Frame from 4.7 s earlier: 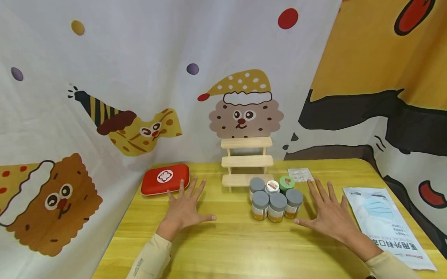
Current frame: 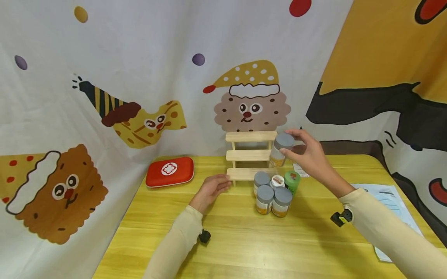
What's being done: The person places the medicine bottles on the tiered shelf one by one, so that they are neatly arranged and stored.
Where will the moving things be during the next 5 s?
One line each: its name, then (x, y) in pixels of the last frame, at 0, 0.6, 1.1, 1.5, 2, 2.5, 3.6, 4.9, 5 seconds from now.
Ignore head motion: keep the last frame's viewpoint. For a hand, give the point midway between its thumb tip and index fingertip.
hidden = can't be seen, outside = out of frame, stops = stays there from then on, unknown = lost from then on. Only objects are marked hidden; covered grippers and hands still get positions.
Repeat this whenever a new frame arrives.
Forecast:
grey-capped medicine bottle: (281, 150) (265, 135) (247, 129) (238, 127) (235, 127) stops
right hand: (285, 141) (268, 125) (250, 120) (240, 117) (236, 118) (236, 117) (254, 128) (298, 168) (298, 170)

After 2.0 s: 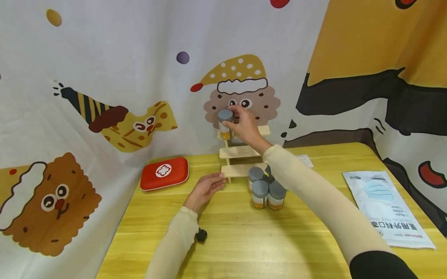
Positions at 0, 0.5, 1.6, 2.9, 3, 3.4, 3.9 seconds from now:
right hand: (226, 115) (225, 114) (244, 124) (290, 161) (291, 164) (290, 170) (287, 174)

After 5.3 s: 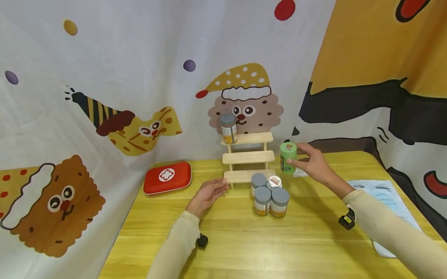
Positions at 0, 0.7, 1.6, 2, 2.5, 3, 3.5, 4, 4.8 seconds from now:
green medicine bottle: (288, 157) (269, 136) (249, 127) (246, 127) stops
right hand: (290, 153) (270, 129) (251, 122) (248, 121) (248, 123) (253, 129) (261, 138) (273, 152) (284, 180)

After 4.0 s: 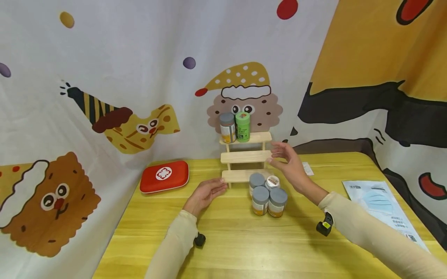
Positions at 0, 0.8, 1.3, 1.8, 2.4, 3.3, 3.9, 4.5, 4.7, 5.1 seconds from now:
grey-capped medicine bottle: (277, 202) (277, 202) (276, 202) (277, 203) (277, 203) (279, 188) (276, 173) (271, 151) (269, 142) (265, 132)
right hand: (272, 152) (283, 180) (282, 193) (279, 196) (278, 198) (282, 182) (279, 166) (274, 143) (272, 133) (268, 123)

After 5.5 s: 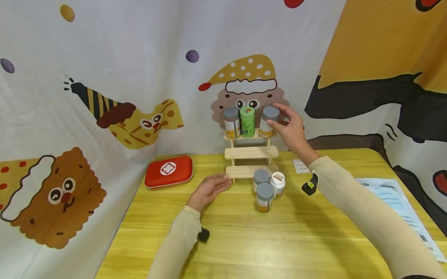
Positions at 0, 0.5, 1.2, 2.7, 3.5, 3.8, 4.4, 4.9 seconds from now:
right hand: (272, 112) (269, 111) (266, 112) (278, 146) (282, 174) (282, 177) stops

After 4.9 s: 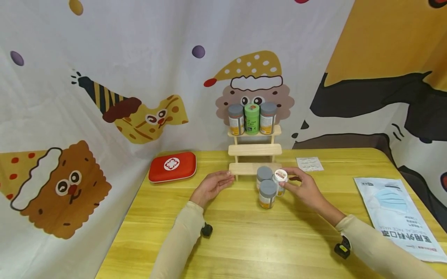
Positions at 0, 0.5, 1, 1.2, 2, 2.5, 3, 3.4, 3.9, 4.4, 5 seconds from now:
white medicine bottle: (280, 181) (281, 177) (280, 168) (280, 162) (267, 151) (253, 147) (244, 144) (238, 142) stops
right hand: (283, 176) (284, 171) (283, 160) (283, 155) (270, 144) (255, 140) (246, 138) (240, 135) (240, 134) (240, 133) (243, 135)

